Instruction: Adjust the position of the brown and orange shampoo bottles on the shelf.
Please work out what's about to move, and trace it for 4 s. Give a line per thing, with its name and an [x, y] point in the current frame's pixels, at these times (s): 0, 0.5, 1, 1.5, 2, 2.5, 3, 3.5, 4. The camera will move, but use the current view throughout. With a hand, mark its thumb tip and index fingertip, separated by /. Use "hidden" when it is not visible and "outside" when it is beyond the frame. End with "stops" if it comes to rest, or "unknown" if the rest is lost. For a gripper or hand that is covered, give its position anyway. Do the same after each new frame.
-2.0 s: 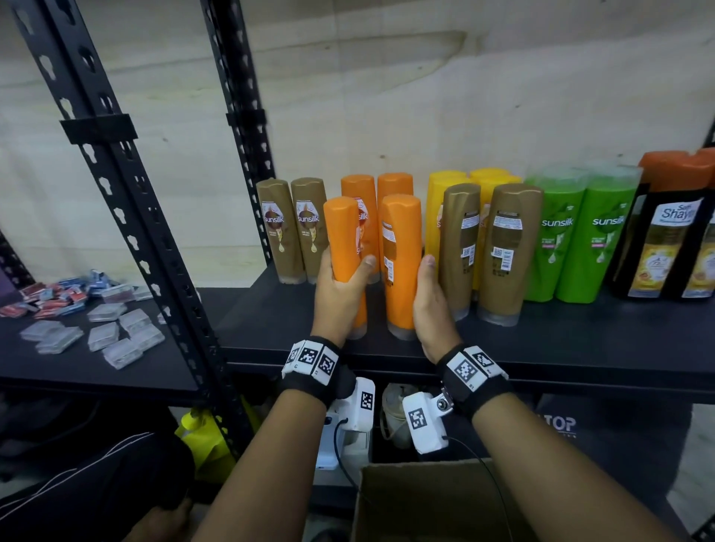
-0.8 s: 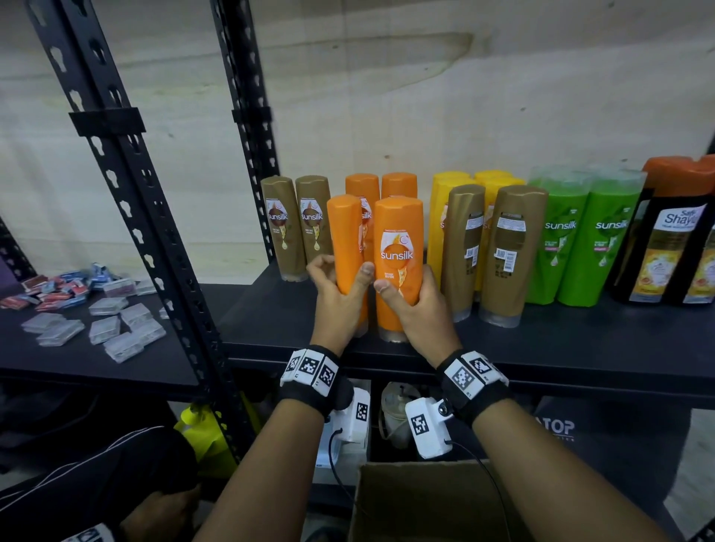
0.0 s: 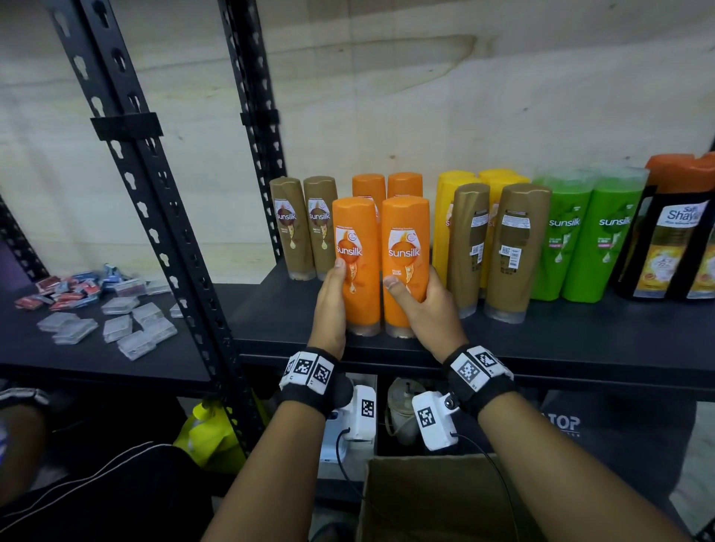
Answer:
orange Sunsilk bottle: [359, 265] [360, 266] [360, 265] [361, 266] [362, 251] [366, 238] stops
orange Sunsilk bottle: [404, 265] [406, 266] [406, 265] [404, 265] [400, 250] [400, 240] [401, 236] stops
left hand: [344, 256]/[356, 256] [346, 258]/[358, 257] [371, 255]/[345, 235] [378, 260]/[342, 226] [377, 247]/[346, 223] [381, 236]/[352, 215] [382, 234]/[351, 210] [382, 234]/[351, 209] [370, 243]/[352, 231]
right hand: [391, 276]/[404, 259] [389, 277]/[411, 256] [396, 247]/[431, 208] [393, 257]/[418, 187] [395, 240]/[410, 183] [395, 235]/[411, 178] [396, 231]/[411, 173] [399, 232]/[416, 173] [396, 242]/[407, 220]

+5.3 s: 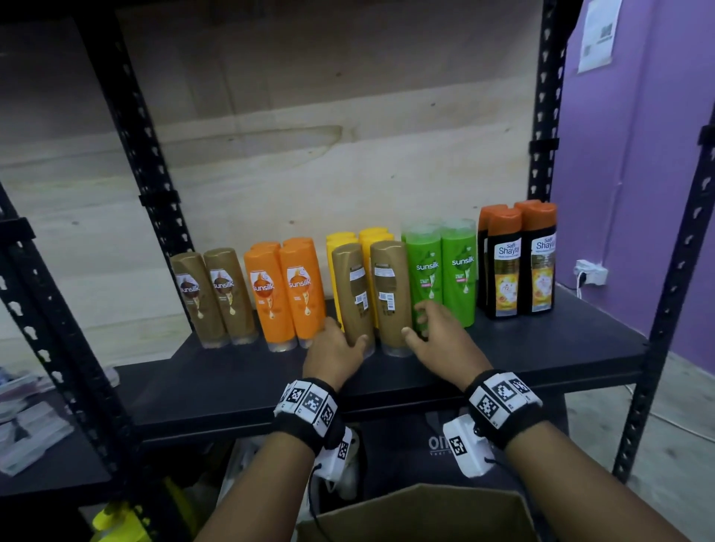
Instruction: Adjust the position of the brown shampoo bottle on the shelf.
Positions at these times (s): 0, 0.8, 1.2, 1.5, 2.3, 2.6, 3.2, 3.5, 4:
brown Sunsilk bottle: [353, 300] [351, 309] [346, 315] [347, 315] [253, 316] [188, 338] [153, 351] [153, 343] [150, 343]
brown Sunsilk bottle: [392, 297] [398, 304] [403, 309] [403, 310] [342, 308] [280, 327] [218, 345] [213, 334] [211, 335]
left hand: [365, 333]/[340, 329] [360, 340]/[346, 336] [361, 343]/[343, 333] [366, 321]/[350, 306] [270, 312]/[258, 301] [207, 332]/[196, 324] [178, 348]/[163, 344] [176, 341]/[162, 338] [160, 340]/[167, 341]
right hand: [404, 328]/[414, 311] [399, 343]/[415, 326] [398, 349]/[417, 323] [391, 322]/[415, 292] [325, 312]/[335, 296] [262, 332]/[274, 310] [197, 359]/[218, 329] [191, 351]/[218, 321] [225, 322]/[220, 320]

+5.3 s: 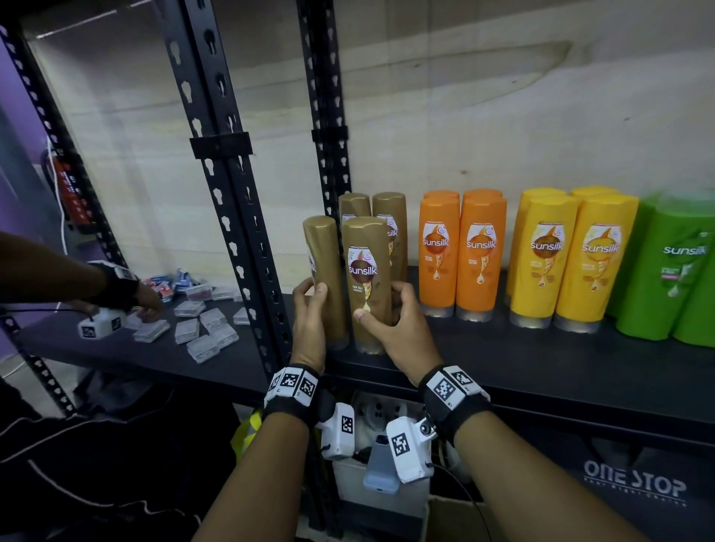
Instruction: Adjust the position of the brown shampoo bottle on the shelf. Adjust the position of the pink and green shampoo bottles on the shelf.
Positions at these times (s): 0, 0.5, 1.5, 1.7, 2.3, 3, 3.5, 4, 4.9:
brown Sunsilk bottle: [326, 282] [325, 282] [329, 282] [332, 277] [347, 260] [347, 257] [348, 256] [347, 256] [349, 248]
brown Sunsilk bottle: [368, 284] [368, 284] [365, 284] [366, 280] [379, 264] [379, 262] [377, 262] [380, 259] [378, 294]
left hand: [322, 282]/[322, 279] [338, 287]/[325, 277] [342, 270]/[307, 234] [345, 265]/[311, 231] [364, 248]/[332, 219] [364, 245]/[332, 216] [368, 255]/[337, 231] [360, 252]/[345, 251] [565, 93]/[545, 113]
right hand: [357, 310]/[381, 287] [355, 312]/[379, 289] [361, 278]/[382, 211] [366, 273]/[384, 209] [380, 254]/[399, 196] [382, 257]/[399, 193] [369, 253]/[404, 194] [397, 265]/[395, 267] [629, 136]/[610, 148]

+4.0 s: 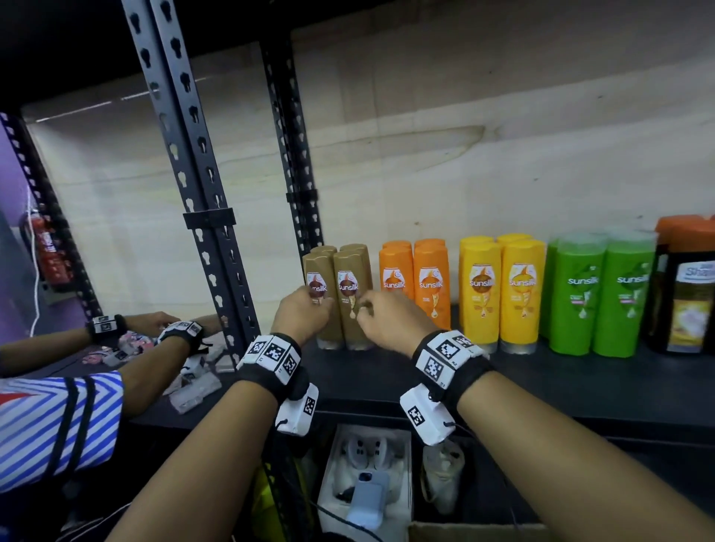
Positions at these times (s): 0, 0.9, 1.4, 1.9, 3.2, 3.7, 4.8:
brown Sunsilk bottle: [352, 301] [353, 332] stops
left hand: [330, 297]/[318, 296] [471, 172]/[461, 185] [445, 90]/[429, 111] [421, 61]/[396, 82] outside outside outside
right hand: [360, 306]/[359, 308] [516, 202]/[507, 210] [483, 110]/[482, 126] [476, 41]/[484, 43] outside outside outside

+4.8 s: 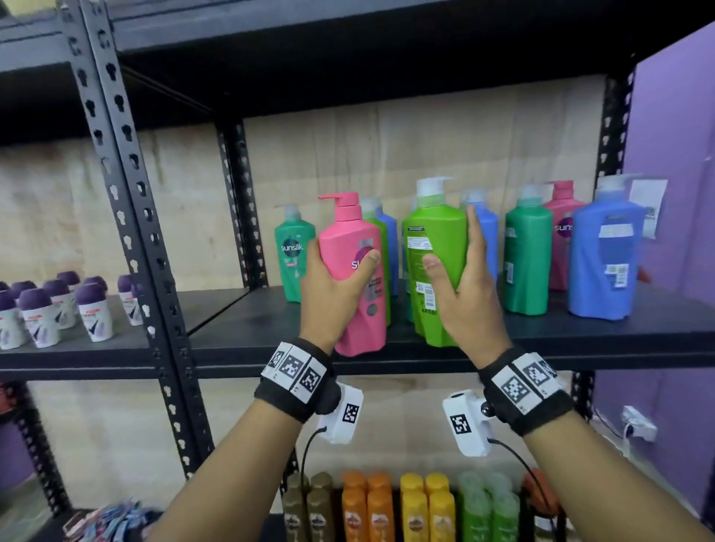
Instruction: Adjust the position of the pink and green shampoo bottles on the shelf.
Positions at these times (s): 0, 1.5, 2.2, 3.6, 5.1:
pink pump shampoo bottle: [354, 282] [375, 272] [367, 273] stops
lime green pump shampoo bottle: [437, 272] [469, 274] [507, 268] [441, 267] [447, 266]
teal green pump shampoo bottle: [423, 267] [423, 267] [423, 266] [412, 285] [426, 283]
left hand: [372, 253]/[343, 245] [373, 257]/[356, 253] [455, 243]/[413, 206] [438, 261]/[401, 213] [461, 257]/[416, 217]
right hand: [433, 255]/[474, 212] [457, 277]/[510, 235] [503, 266]/[554, 226] [440, 266]/[455, 219] [523, 245]/[564, 203]

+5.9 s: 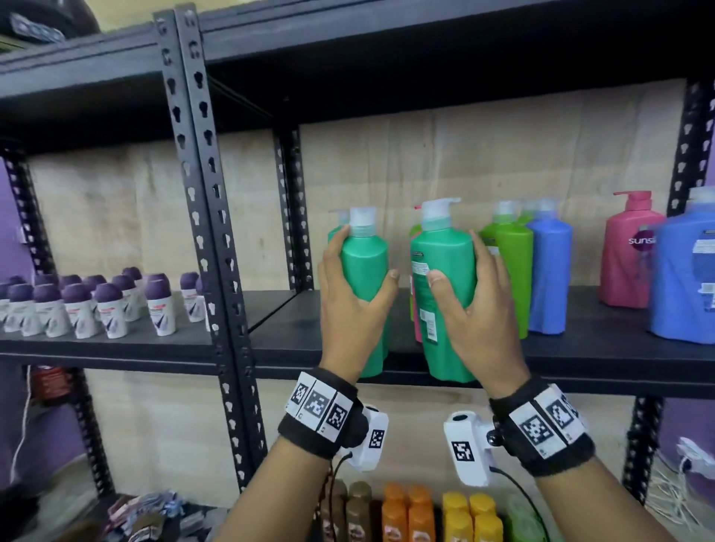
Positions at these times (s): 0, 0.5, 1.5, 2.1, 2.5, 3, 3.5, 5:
teal green pump shampoo bottle: [365, 300] [308, 290] [306, 284] [302, 285] [303, 285] [300, 285] stops
teal green pump shampoo bottle: [445, 300] [325, 288] [314, 278] [318, 281] [316, 280] [308, 280] [311, 280] [317, 274]
left hand: [391, 273]/[346, 231] [331, 266]/[292, 231] [300, 282]/[294, 274] [287, 280]/[292, 278] [285, 278]/[296, 277] [288, 271]/[290, 272] [289, 271]/[293, 272] [311, 285]/[283, 276]
right hand: [438, 272]/[471, 234] [355, 269]/[397, 237] [350, 279]/[371, 272] [336, 305]/[371, 283] [337, 302]/[371, 282] [339, 201]/[340, 204] [336, 208]/[341, 218] [339, 278]/[372, 240]

